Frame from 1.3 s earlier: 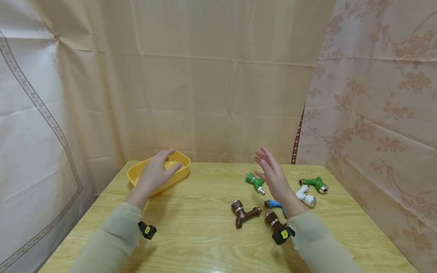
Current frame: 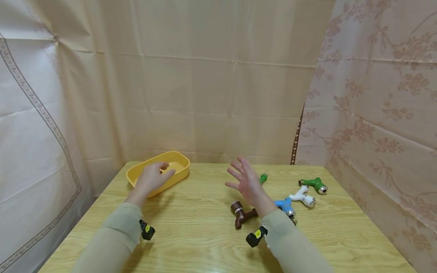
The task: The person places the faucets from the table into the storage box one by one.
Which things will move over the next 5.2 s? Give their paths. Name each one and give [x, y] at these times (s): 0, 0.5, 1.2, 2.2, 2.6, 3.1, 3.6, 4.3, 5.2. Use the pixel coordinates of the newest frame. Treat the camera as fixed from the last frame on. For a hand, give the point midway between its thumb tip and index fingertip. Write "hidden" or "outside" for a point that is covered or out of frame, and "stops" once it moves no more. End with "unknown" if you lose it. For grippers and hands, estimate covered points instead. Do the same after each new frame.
yellow plastic storage box: [158, 173] [158, 173] [158, 172] [162, 176] [171, 181] [176, 184] stops
left hand: [173, 168] [172, 173] [173, 176] [183, 183] [194, 189] [199, 192] [192, 177] [180, 158] [166, 163]
right hand: [241, 159] [235, 163] [228, 167] [234, 171] [239, 170] [244, 169] [241, 164] [236, 156] [224, 160]

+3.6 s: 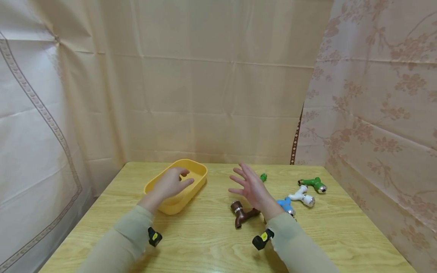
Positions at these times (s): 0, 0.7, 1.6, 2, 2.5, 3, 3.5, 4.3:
yellow plastic storage box: [177, 186] [177, 186] [177, 186] [177, 186] [176, 185] [179, 188] [185, 190] [194, 196]
left hand: [192, 176] [180, 158] [167, 163] [163, 170] [162, 174] [165, 176] [170, 180] [176, 187]
right hand: [241, 164] [236, 156] [224, 160] [219, 165] [217, 167] [223, 166] [229, 166] [237, 169]

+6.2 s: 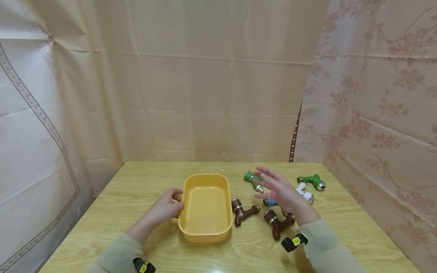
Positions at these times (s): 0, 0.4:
right hand: [259, 171] [268, 164]

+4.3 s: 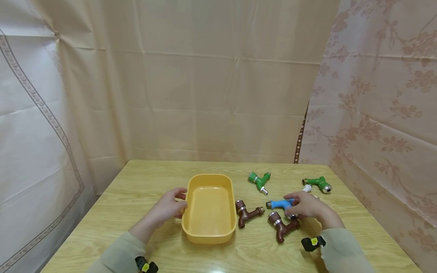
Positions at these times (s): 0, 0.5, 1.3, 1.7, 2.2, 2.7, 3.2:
blue faucet: [284, 205] [284, 205] [288, 196] [291, 191] [290, 189] [283, 186] [274, 178]
right hand: [285, 205] [286, 206] [290, 198] [292, 193] [291, 191] [284, 187] [274, 179]

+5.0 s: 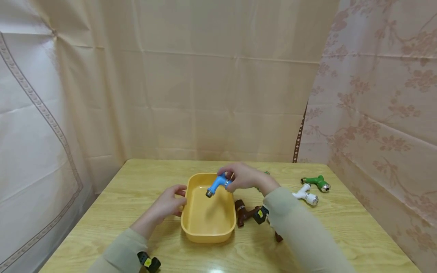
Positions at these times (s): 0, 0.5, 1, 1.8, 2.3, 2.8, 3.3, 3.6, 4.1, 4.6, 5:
blue faucet: [221, 182] [208, 192] [202, 199] [197, 207] [198, 214] stops
right hand: [223, 182] [212, 192] [205, 199] [199, 206] [201, 202] [206, 193] [219, 182] [229, 179] [243, 180] [254, 185] [263, 189]

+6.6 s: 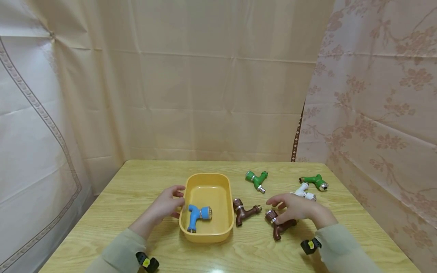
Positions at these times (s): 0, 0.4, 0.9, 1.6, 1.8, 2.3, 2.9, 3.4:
brown faucet: [279, 226] [279, 226] [279, 226] [278, 226] [278, 226] [278, 225] [277, 222] [276, 216]

